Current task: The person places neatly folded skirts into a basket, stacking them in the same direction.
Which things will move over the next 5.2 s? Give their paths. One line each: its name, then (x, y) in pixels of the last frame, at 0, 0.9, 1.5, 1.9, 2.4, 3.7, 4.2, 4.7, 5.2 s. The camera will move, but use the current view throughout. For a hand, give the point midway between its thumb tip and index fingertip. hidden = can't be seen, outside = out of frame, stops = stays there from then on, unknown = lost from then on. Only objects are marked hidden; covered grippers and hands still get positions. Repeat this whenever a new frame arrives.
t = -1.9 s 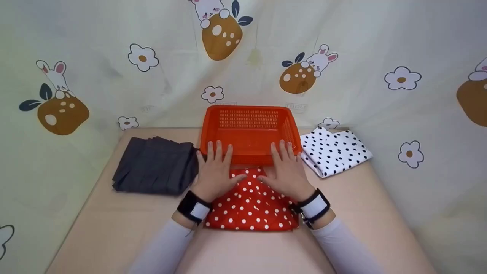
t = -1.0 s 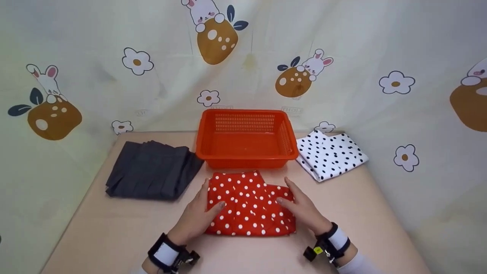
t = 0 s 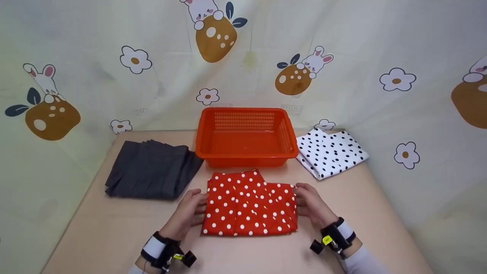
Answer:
red skirt with white polka dots: (250, 205) (248, 205) (250, 203) (249, 196) (248, 187) (253, 135) (252, 125) (250, 127) (245, 142)
left hand: (201, 195) (217, 201) (219, 203) (216, 197) (209, 183) (219, 135) (217, 131) (214, 131) (207, 125)
right hand: (292, 188) (273, 204) (272, 203) (275, 197) (280, 190) (284, 135) (283, 133) (278, 134) (292, 131)

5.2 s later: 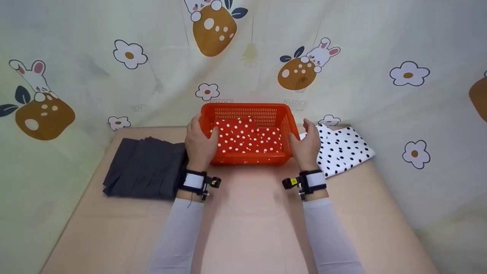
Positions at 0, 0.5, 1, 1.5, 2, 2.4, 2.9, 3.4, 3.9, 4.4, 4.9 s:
white skirt with black polka dots: (339, 150) (339, 150) (339, 150) (339, 150) (339, 150) (334, 151) (334, 151) (334, 157) (330, 171) (332, 197) (312, 211)
left hand: (206, 123) (223, 125) (259, 146) (316, 175) (327, 183) (325, 181) (325, 180) (324, 183) (319, 202) (307, 226) (277, 240)
right hand: (295, 128) (313, 128) (352, 143) (367, 151) (372, 158) (365, 155) (363, 157) (360, 161) (360, 176) (365, 214) (344, 232)

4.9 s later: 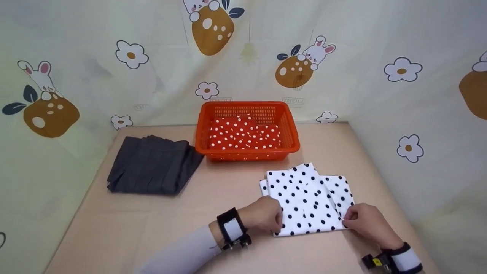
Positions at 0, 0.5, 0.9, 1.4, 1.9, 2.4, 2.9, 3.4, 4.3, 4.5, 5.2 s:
white skirt with black polka dots: (307, 202) (264, 198) (248, 197) (252, 197) (252, 197) (252, 197) (253, 196) (252, 196) (251, 195) (252, 193) (255, 183)
left hand: (275, 233) (231, 228) (212, 225) (215, 205) (208, 192) (205, 193) (213, 196) (219, 195) (216, 198) (213, 193) (211, 190)
right hand: (341, 225) (298, 219) (281, 219) (291, 193) (295, 187) (290, 193) (284, 196) (275, 200) (277, 200) (280, 197) (286, 184)

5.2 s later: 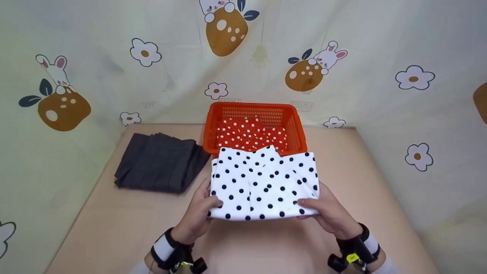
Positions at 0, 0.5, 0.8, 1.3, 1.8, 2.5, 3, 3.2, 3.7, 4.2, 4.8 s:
white skirt with black polka dots: (263, 185) (263, 160) (260, 145) (259, 125) (259, 124) (258, 121) (253, 135) stops
left hand: (218, 189) (221, 166) (218, 150) (220, 127) (224, 126) (222, 124) (217, 118) (219, 119) (217, 120) (226, 124) (168, 137)
right hand: (294, 187) (294, 163) (291, 149) (290, 134) (288, 135) (285, 133) (291, 127) (289, 128) (286, 129) (265, 135) (218, 158)

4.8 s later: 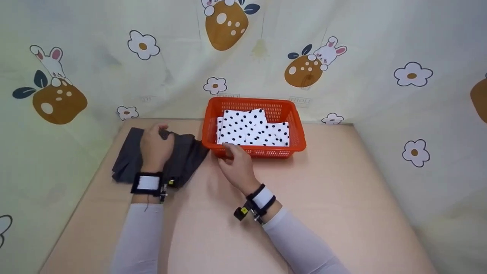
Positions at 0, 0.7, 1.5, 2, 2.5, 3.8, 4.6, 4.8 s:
dark gray pleated skirt: (167, 160) (161, 158) (164, 157) (167, 165) (169, 174) (244, 196) (256, 197) (257, 197)
left hand: (166, 131) (130, 154) (137, 159) (138, 171) (142, 185) (219, 206) (228, 196) (217, 190)
right hand: (217, 153) (189, 178) (186, 181) (184, 182) (184, 187) (266, 213) (291, 198) (293, 193)

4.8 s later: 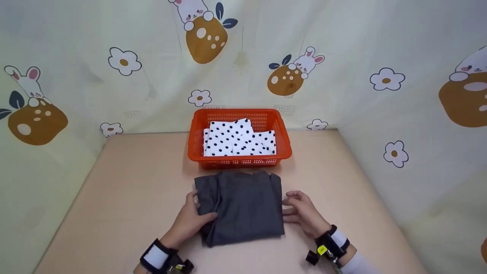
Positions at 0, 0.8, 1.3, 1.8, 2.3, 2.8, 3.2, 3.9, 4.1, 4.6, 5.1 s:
dark gray pleated skirt: (243, 208) (240, 210) (243, 214) (244, 212) (244, 211) (245, 205) (245, 190) (241, 161) (241, 148) (242, 126) (243, 127)
left hand: (205, 202) (214, 209) (222, 216) (223, 218) (222, 214) (220, 212) (218, 196) (213, 166) (212, 150) (214, 127) (214, 129)
right hand: (282, 200) (269, 210) (261, 215) (262, 215) (263, 214) (267, 208) (272, 191) (268, 161) (267, 149) (268, 130) (267, 131)

